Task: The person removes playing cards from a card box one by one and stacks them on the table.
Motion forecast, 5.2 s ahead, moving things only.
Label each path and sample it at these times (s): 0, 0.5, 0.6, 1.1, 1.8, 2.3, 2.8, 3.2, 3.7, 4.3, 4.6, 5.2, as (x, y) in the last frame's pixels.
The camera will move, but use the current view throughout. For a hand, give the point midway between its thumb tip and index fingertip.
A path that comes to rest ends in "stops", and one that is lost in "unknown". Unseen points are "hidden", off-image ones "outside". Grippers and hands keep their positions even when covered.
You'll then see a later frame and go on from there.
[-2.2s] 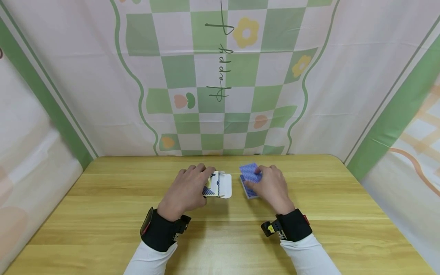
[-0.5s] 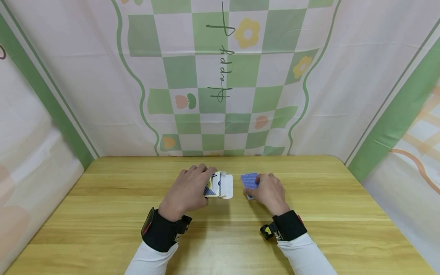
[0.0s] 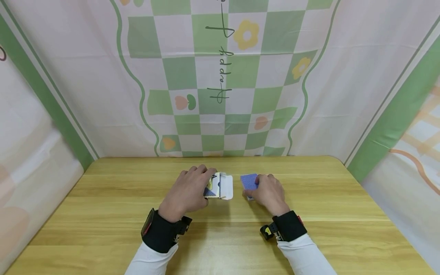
right hand: (258, 189) (252, 179) (247, 177) (234, 191) (235, 191) (237, 190) (238, 181) (233, 187) (236, 191) (234, 194) (235, 194) (238, 190)

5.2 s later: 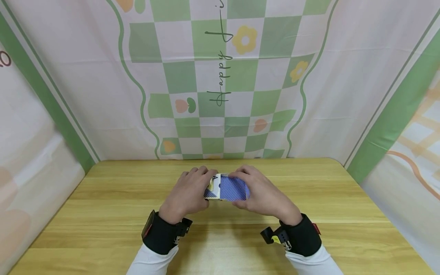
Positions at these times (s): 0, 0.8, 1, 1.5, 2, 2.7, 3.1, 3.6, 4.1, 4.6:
blue-backed playing card: (232, 188) (235, 183) (239, 178) (246, 168) (247, 173) (248, 181) (247, 182) stops
right hand: (238, 192) (245, 189) (247, 183) (254, 177) (254, 181) (257, 189) (257, 191) (257, 191) (257, 190) (245, 176)

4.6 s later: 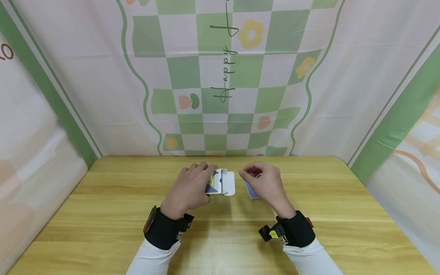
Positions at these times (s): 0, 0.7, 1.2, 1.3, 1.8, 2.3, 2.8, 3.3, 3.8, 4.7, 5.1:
blue-backed playing card: hidden (229, 181) (229, 181) (230, 181) (234, 182) (235, 184) (238, 183) (237, 185) (240, 185) (250, 171) (253, 170)
right hand: (249, 174) (235, 188) (238, 182) (239, 181) (241, 177) (239, 186) (240, 186) (240, 187) (242, 186) (256, 175) (260, 178)

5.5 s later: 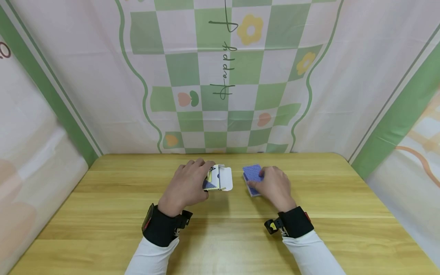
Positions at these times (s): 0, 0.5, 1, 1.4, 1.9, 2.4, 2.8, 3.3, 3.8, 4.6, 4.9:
blue-backed playing card: (253, 173) (252, 176) (251, 178) (252, 186) stops
right hand: (262, 181) (261, 184) (261, 185) (261, 185) (261, 183) (240, 176) (236, 184) (236, 182) (241, 174) (240, 183) (240, 185)

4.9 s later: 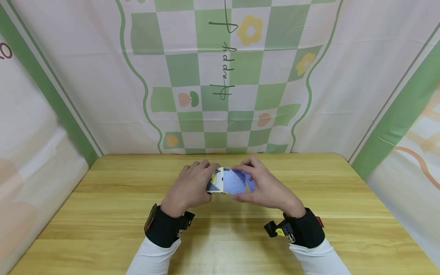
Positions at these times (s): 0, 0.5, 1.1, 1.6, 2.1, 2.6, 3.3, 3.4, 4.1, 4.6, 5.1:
blue-backed playing card: (234, 182) (236, 182) (243, 169) (250, 168) (251, 173) (251, 176) (249, 178) (248, 178) (251, 184) stops
right hand: (240, 185) (244, 185) (255, 173) (261, 173) (261, 177) (261, 182) (261, 185) (261, 185) (261, 185) (249, 172) (238, 182)

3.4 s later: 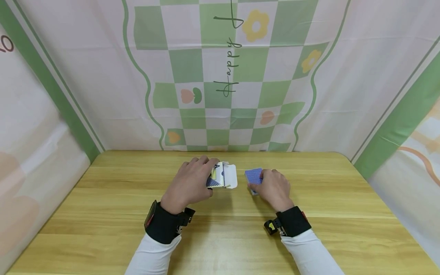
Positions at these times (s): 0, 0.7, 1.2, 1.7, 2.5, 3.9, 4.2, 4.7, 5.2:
blue-backed playing card: hidden hidden hidden hidden (234, 178) (236, 178) (237, 178) (244, 175) (252, 165)
right hand: (263, 184) (263, 183) (252, 171) (241, 181) (241, 176) (241, 182) (242, 183) (253, 180) (262, 171)

